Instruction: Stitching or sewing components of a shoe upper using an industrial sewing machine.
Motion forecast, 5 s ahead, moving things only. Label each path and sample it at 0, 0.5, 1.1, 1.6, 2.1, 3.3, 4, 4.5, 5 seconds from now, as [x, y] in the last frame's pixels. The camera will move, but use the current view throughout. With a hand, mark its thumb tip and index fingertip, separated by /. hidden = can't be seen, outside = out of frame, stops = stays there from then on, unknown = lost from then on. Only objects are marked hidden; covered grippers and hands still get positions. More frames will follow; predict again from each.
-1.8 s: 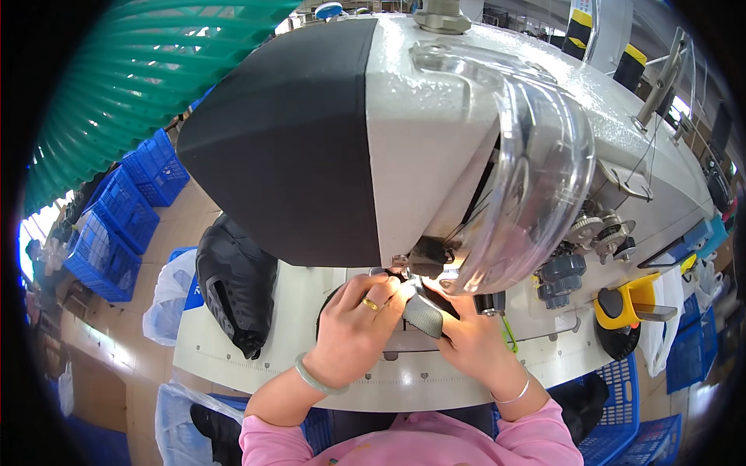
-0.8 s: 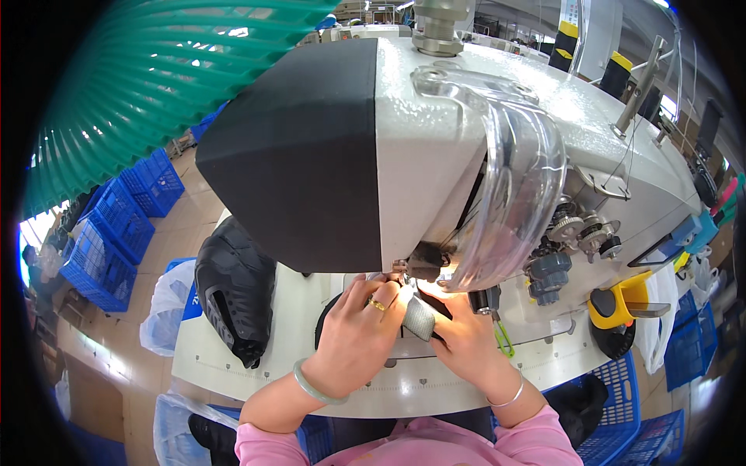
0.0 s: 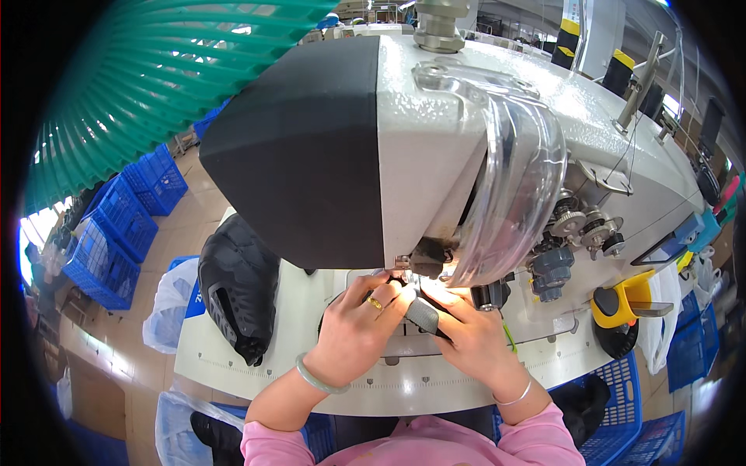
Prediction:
black shoe upper with toe strip: [427, 312] [428, 309] [420, 298] [430, 307] [428, 306] [428, 300] [429, 296] [435, 303] [434, 303]
left hand: [389, 314]/[405, 295] [386, 312]/[402, 291] [399, 288]/[400, 278] [388, 309]/[402, 294] [389, 307]/[400, 290] [386, 310]/[405, 290] [386, 312]/[405, 295] stops
right hand: [442, 330]/[424, 308] [428, 329]/[431, 322] [413, 315]/[410, 292] [422, 331]/[424, 320] [426, 327]/[423, 316] [426, 326]/[418, 302] [426, 326]/[422, 304] [435, 314]/[438, 293] [428, 308]/[428, 279]

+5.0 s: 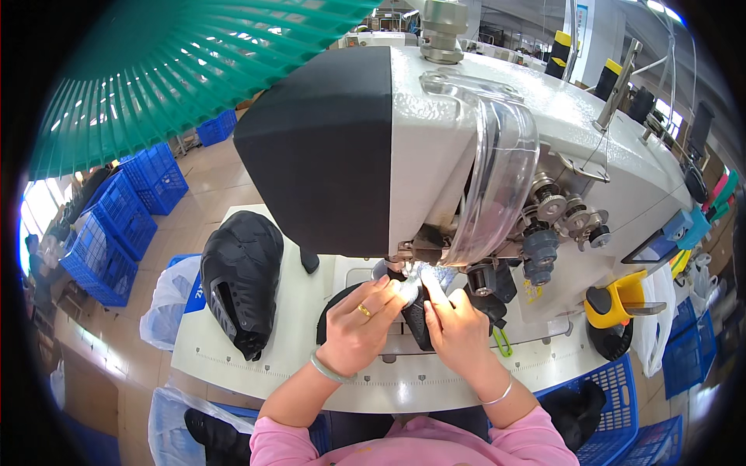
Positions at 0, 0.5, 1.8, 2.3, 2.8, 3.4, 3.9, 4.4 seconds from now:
black shoe upper with toe strip: [431, 301] [435, 303] [423, 303] [423, 303] [431, 288] [399, 275] [392, 268] [393, 307]
left hand: [385, 307]/[401, 294] [382, 292]/[394, 284] [382, 290]/[397, 278] [388, 291]/[395, 278] [386, 277]/[395, 267] [376, 254]/[376, 256] [373, 247]/[373, 243] [303, 192]/[293, 172]
right hand: [424, 306]/[425, 278] [417, 307]/[427, 272] [424, 290]/[431, 275] [426, 281]/[429, 273] [429, 266]/[428, 254] [440, 297]/[425, 273] [438, 292]/[421, 262] [459, 279]/[451, 264]

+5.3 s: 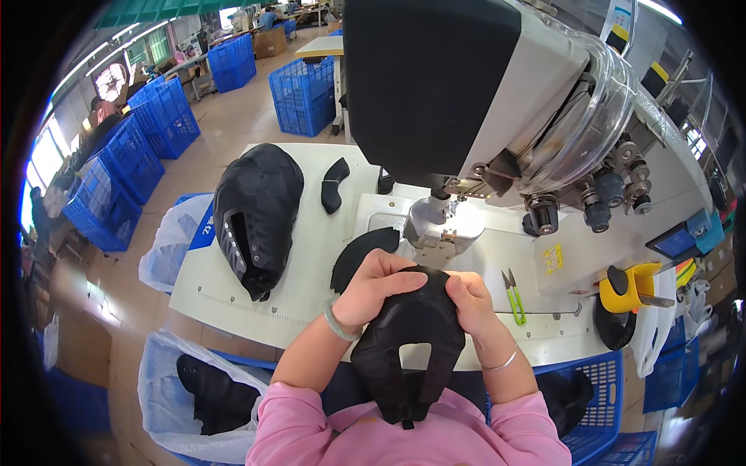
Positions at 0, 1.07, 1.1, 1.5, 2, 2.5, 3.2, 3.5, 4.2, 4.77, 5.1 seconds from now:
black shoe upper with toe strip: [410, 332] [250, 224] [251, 222] [255, 215] stops
black shoe upper: hidden hidden hidden hidden hidden [651, 357] [444, 269] [451, 257] stops
curved black toe strip: hidden hidden hidden hidden hidden hidden [371, 275] [397, 277] [411, 262] [415, 254] [407, 271]
left hand: [427, 277]/[426, 292] [215, 200]/[199, 199] [213, 192]/[198, 190] [193, 199]/[185, 180] [282, 218]/[287, 203] [353, 248]/[357, 236] [376, 249]/[388, 221] [409, 270]/[427, 244] [419, 260]/[439, 236] [420, 258]/[438, 236] [419, 246]/[427, 232]
right hand: [446, 278]/[419, 290] [435, 322]/[423, 313] [437, 322]/[424, 313] [624, 325]/[626, 318] [632, 331]/[637, 317] [655, 364]/[666, 362] [474, 276]/[467, 255] [467, 273]/[458, 249] [477, 277]/[464, 252] [480, 275]/[460, 251] [483, 274]/[460, 249]

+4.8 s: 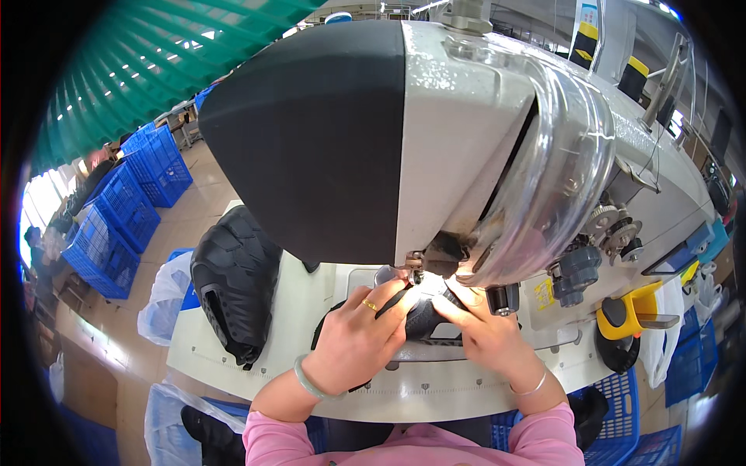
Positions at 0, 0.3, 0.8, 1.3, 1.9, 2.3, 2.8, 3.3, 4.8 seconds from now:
black shoe upper: [434, 312] [431, 318] [432, 310] [452, 303] [446, 307] [449, 307] [442, 314] [442, 307] [442, 299]
curved black toe strip: [389, 317] [382, 335] [387, 315] [378, 330] [378, 337] [381, 336] [386, 335] [404, 338] [433, 334]
left hand: [396, 320]/[411, 296] [392, 309]/[399, 293] [391, 321]/[410, 296] [391, 305]/[406, 286] [395, 310]/[402, 295] [398, 307]/[403, 292] [366, 324]/[401, 292] [366, 324]/[403, 303] [390, 317]/[408, 302]
right hand: [464, 326]/[438, 306] [467, 325]/[437, 305] [460, 322]/[436, 301] [416, 342]/[424, 307] [422, 326]/[425, 301] [424, 322]/[425, 299] [435, 310]/[430, 294] [443, 304]/[444, 293] [434, 340]/[430, 321]

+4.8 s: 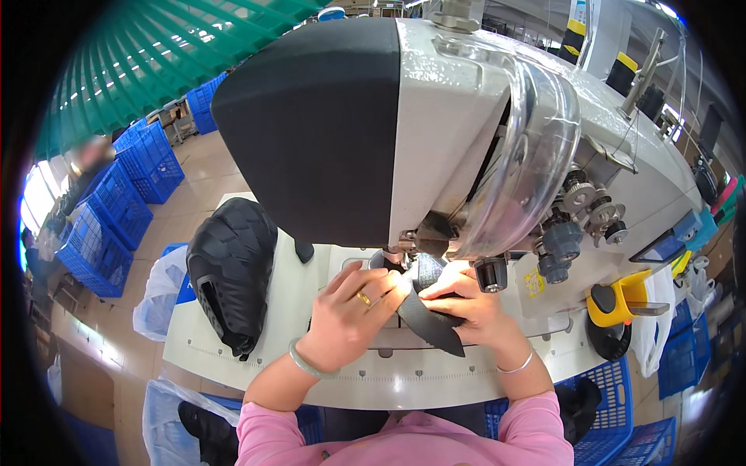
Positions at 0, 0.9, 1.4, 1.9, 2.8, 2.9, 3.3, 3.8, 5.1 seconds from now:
curved black toe strip: [425, 319] [428, 309] [428, 306] [424, 305] [421, 303] [421, 303] [414, 288] [420, 308] [426, 283]
left hand: [384, 303]/[401, 287] [387, 299]/[406, 278] [383, 296]/[404, 281] [382, 301]/[403, 279] [381, 303]/[402, 278] [380, 302]/[403, 277] [385, 288]/[394, 271] [384, 303]/[403, 284] [393, 288]/[403, 272]
right hand: [427, 326]/[422, 307] [426, 306]/[422, 289] [433, 312]/[420, 289] [425, 307]/[418, 284] [432, 314]/[419, 286] [431, 314]/[420, 286] [411, 311]/[409, 290] [414, 326]/[408, 304] [408, 318]/[407, 295]

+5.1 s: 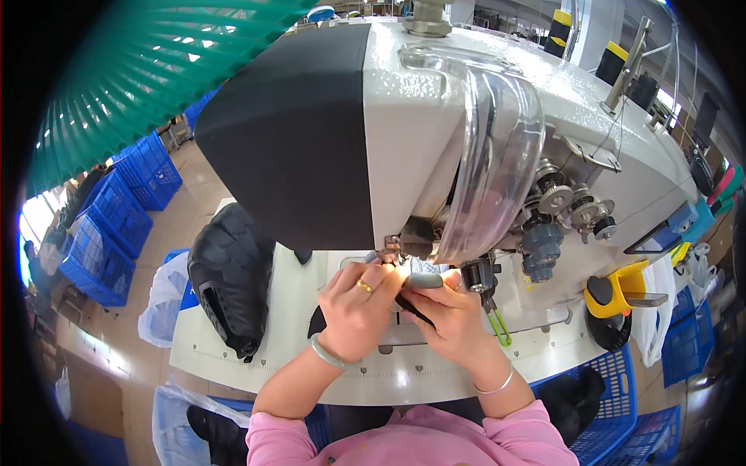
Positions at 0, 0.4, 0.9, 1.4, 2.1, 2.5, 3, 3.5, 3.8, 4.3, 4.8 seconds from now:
curved black toe strip: [421, 281] [413, 305] [413, 299] [414, 296] [409, 300] [406, 297] [403, 288] [406, 290] [404, 287] [405, 285] [403, 278]
left hand: [389, 287]/[398, 272] [379, 306]/[398, 284] [382, 299]/[394, 280] [386, 298]/[398, 279] [382, 305]/[393, 286] [380, 300]/[393, 282] [379, 295]/[390, 278] [381, 298]/[400, 279] [382, 296]/[397, 281] [379, 303]/[399, 282] [380, 293]/[396, 279]
right hand: [405, 316]/[402, 294] [430, 323]/[422, 308] [429, 319]/[424, 307] [415, 316]/[415, 295] [420, 327]/[414, 302] [429, 319]/[414, 292] [424, 318]/[414, 296] [418, 317]/[410, 294] [418, 314]/[423, 288] [425, 297]/[432, 292] [419, 297]/[425, 274]

